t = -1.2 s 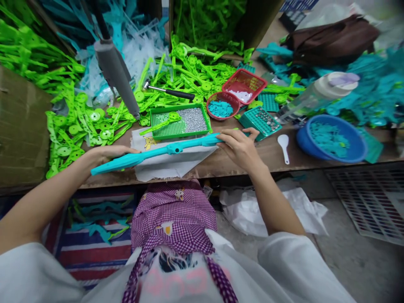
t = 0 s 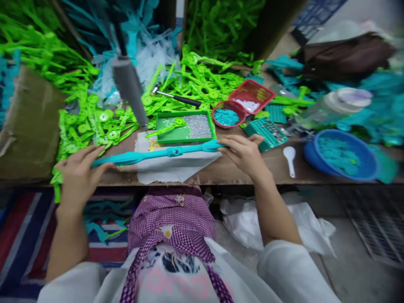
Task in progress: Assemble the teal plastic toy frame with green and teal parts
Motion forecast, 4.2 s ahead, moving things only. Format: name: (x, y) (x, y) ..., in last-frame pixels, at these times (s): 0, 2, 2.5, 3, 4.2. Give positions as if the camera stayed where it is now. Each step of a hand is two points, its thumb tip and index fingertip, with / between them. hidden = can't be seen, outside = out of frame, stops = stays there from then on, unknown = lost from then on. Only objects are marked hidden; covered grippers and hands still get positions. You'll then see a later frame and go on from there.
teal toy bow with green arms: (172, 152) (133, 233) (90, 237) (88, 224) (88, 224)
left hand: (115, 162)/(114, 152) (103, 249)/(103, 235) (107, 237)/(110, 232) (60, 232)/(57, 230) outside
right hand: (217, 148)/(215, 143) (137, 196)/(140, 184) (101, 233)/(107, 225) (124, 230)/(123, 226) (112, 209)/(108, 211)

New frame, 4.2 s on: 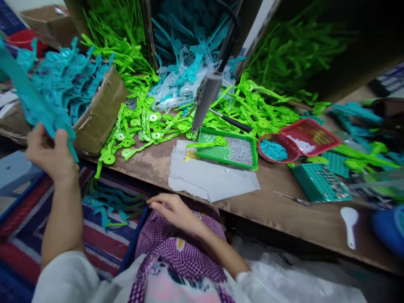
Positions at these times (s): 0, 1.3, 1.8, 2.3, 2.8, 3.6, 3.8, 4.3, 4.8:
teal plastic frame half: (37, 105) (259, 219) (264, 162) (248, 160) (202, 132) (205, 133) stops
left hand: (62, 132)/(50, 123) (233, 237)/(245, 239) (298, 209)/(281, 187) (251, 203)/(252, 195) (205, 159)/(205, 147) stops
right hand: (150, 203)/(143, 202) (320, 249)/(319, 250) (299, 220)/(292, 209) (258, 230)/(254, 229) (223, 170)/(221, 164) (234, 163)/(227, 161) (222, 165)/(220, 159) (224, 167)/(223, 162) (226, 160)/(226, 163)

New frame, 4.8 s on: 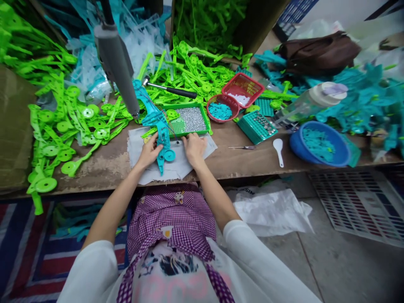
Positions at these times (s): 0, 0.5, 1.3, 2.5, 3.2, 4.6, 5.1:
right hand: (183, 136)/(185, 139) (165, 136)/(163, 136) (188, 139)/(186, 134) (172, 148)/(171, 149) (178, 145)/(177, 145) (188, 144)/(187, 145) (165, 137)/(163, 139)

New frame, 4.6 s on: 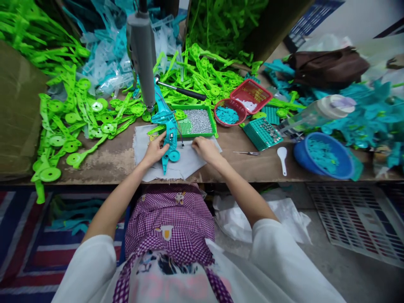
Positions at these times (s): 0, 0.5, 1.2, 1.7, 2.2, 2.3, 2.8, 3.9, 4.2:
teal plastic frame half: (163, 116) (163, 117) (162, 115) (155, 119) (178, 155) (185, 160) (179, 159) (173, 160) (173, 160)
left hand: (169, 145)/(168, 131) (169, 145)/(170, 131) (169, 145)/(169, 131) (163, 145)/(162, 131) (135, 157)/(130, 148) (133, 157)/(127, 148) (135, 170)/(133, 166) (206, 156)/(202, 152) (206, 161)/(201, 159)
right hand: (193, 146)/(193, 146) (172, 137)/(170, 138) (176, 145)/(175, 133) (163, 127)/(163, 117) (192, 160)/(184, 147) (199, 162)/(190, 150) (198, 156)/(195, 148) (206, 159)/(208, 152) (206, 160)/(206, 148)

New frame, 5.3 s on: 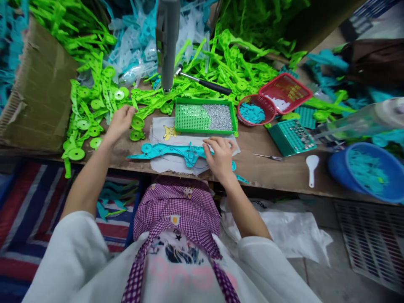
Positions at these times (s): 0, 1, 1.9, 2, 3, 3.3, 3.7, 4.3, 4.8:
teal plastic frame half: (189, 154) (191, 155) (190, 153) (190, 151) (194, 148) (194, 147) (195, 152) stops
left hand: (136, 110)/(135, 117) (141, 128)/(138, 120) (151, 162)/(152, 159) (150, 161)/(153, 158) (152, 155)/(153, 151) (151, 157)/(151, 150) (157, 167)/(157, 163) (171, 143)/(169, 145) (189, 160)/(186, 157)
right hand: (204, 144)/(201, 144) (158, 140)/(161, 142) (184, 135)/(184, 139) (189, 131)/(190, 135) (278, 170)/(270, 173) (162, 159)/(158, 160) (160, 166)/(157, 164) (180, 149)/(176, 151) (209, 144)/(205, 145)

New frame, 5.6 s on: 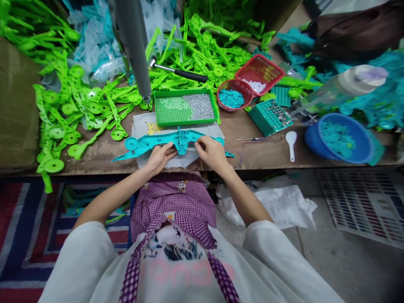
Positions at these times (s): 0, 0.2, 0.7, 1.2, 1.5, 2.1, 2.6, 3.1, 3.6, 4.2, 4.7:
teal plastic frame half: (181, 139) (181, 140) (180, 141) (180, 142) (179, 142) (178, 144) (174, 146) stops
left hand: (175, 143)/(175, 145) (174, 144)/(174, 145) (174, 144)/(176, 145) (172, 144)/(173, 146) (171, 145)/(172, 145) (170, 144)/(172, 144) (171, 147)/(168, 145) (166, 141)/(162, 144) (165, 144)/(162, 144) (154, 144)/(154, 145) (155, 144)/(152, 147)
right hand: (199, 143)/(197, 147) (192, 145)/(191, 148) (189, 145)/(188, 149) (190, 144)/(191, 147) (187, 143)/(186, 145) (183, 142)/(182, 145) (178, 142)/(178, 145) (182, 142)/(180, 142) (182, 146)/(178, 147) (182, 144)/(179, 146) (181, 147)/(177, 150)

